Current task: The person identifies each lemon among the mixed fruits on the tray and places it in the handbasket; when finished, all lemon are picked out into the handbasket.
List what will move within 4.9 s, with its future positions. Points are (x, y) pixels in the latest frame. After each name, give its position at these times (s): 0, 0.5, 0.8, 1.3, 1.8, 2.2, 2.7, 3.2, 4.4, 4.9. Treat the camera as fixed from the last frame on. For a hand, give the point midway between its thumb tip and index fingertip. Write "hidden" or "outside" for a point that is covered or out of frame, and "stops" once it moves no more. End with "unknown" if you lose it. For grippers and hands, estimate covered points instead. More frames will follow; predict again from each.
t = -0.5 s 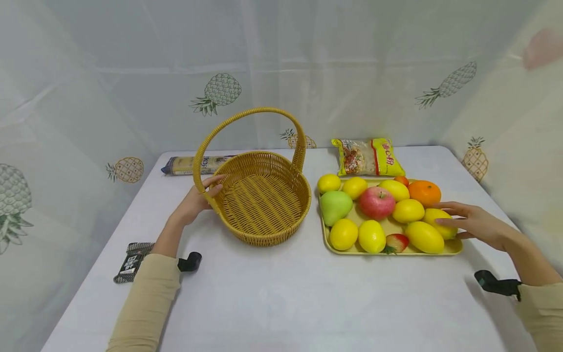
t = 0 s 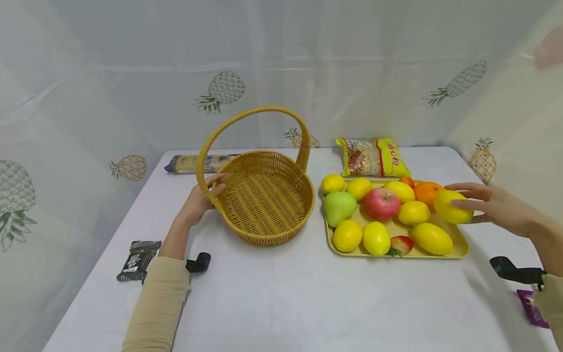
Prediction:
yellow lemon: (453, 206) (360, 179) (295, 187) (249, 206) (244, 208) (239, 209) stops
yellow lemon: (433, 239) (433, 239) (433, 239) (433, 239) (433, 239) (433, 239) (433, 239) (433, 239) (432, 238) (400, 202)
right hand: (455, 197) (363, 167) (295, 175) (244, 199) (243, 204) (247, 200) (309, 178) (395, 191) (441, 238) (410, 201)

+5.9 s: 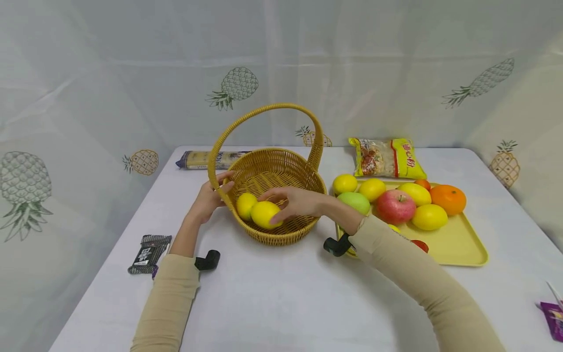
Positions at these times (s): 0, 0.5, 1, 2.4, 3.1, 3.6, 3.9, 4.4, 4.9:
yellow lemon: (267, 215) (255, 216) (258, 220) stops
yellow lemon: (429, 217) (429, 217) (429, 217) (432, 221) (438, 214) (365, 196) (308, 200) (273, 223) (261, 223)
right hand: (264, 213) (253, 214) (284, 192) (439, 211) (446, 210) (369, 191) (309, 195) (269, 223) (261, 219)

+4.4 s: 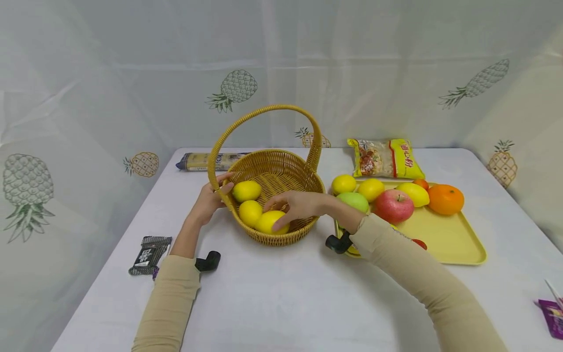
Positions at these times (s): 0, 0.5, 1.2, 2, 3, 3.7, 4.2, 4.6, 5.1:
yellow lemon: (272, 223) (261, 222) stops
yellow lemon: (390, 240) (390, 240) (390, 240) (389, 240) (391, 225) (310, 201) (285, 219) (283, 222) (284, 224)
right hand: (268, 223) (260, 219) (306, 183) (392, 230) (390, 228) (308, 203) (280, 224) (281, 224) (285, 215)

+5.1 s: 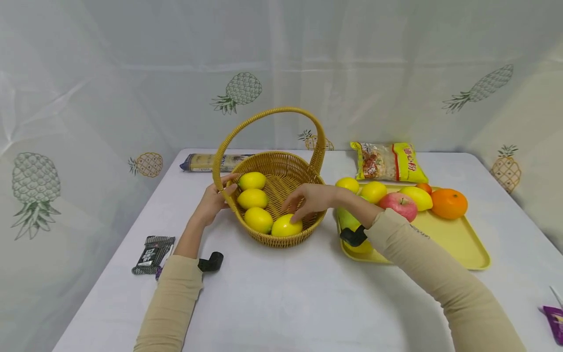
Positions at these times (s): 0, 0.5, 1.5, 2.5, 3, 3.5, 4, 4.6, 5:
yellow lemon: (358, 243) (358, 243) (361, 242) (312, 192) (280, 201) (276, 205) stops
right hand: (288, 217) (318, 195) (365, 241) (313, 188) (278, 197) (273, 201) (322, 167) (409, 173) (410, 195)

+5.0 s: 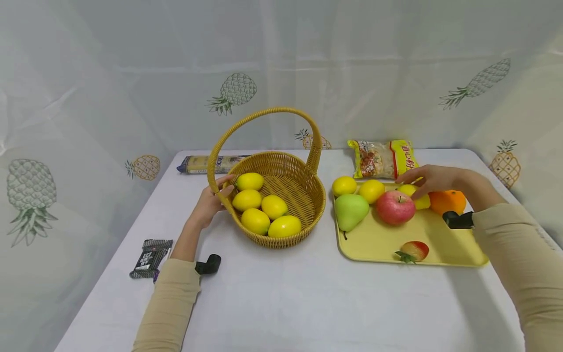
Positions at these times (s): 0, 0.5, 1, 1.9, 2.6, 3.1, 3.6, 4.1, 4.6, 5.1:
yellow lemon: (414, 197) (414, 194) (379, 159) (298, 204) (300, 209) stops
yellow lemon: (371, 192) (371, 192) (371, 192) (371, 192) (371, 192) (371, 192) (371, 192) (369, 191) (357, 167) (299, 182)
right hand: (408, 193) (410, 190) (383, 153) (292, 203) (292, 195) (333, 162) (366, 182) (368, 190) (357, 163) (295, 177)

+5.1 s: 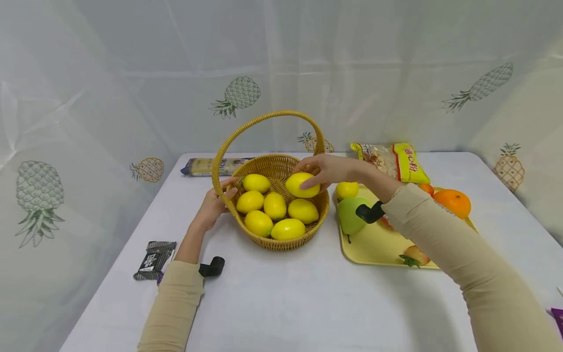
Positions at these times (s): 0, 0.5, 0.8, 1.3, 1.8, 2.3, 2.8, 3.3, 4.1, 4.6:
yellow lemon: (303, 185) (289, 188) (290, 193) stops
yellow lemon: (347, 190) (347, 190) (347, 190) (347, 190) (347, 190) (347, 189) (349, 186) (318, 171) (277, 177) (277, 185)
right hand: (299, 180) (285, 186) (285, 191) (299, 176) (343, 161) (341, 186) (344, 183) (315, 170) (270, 177) (276, 183)

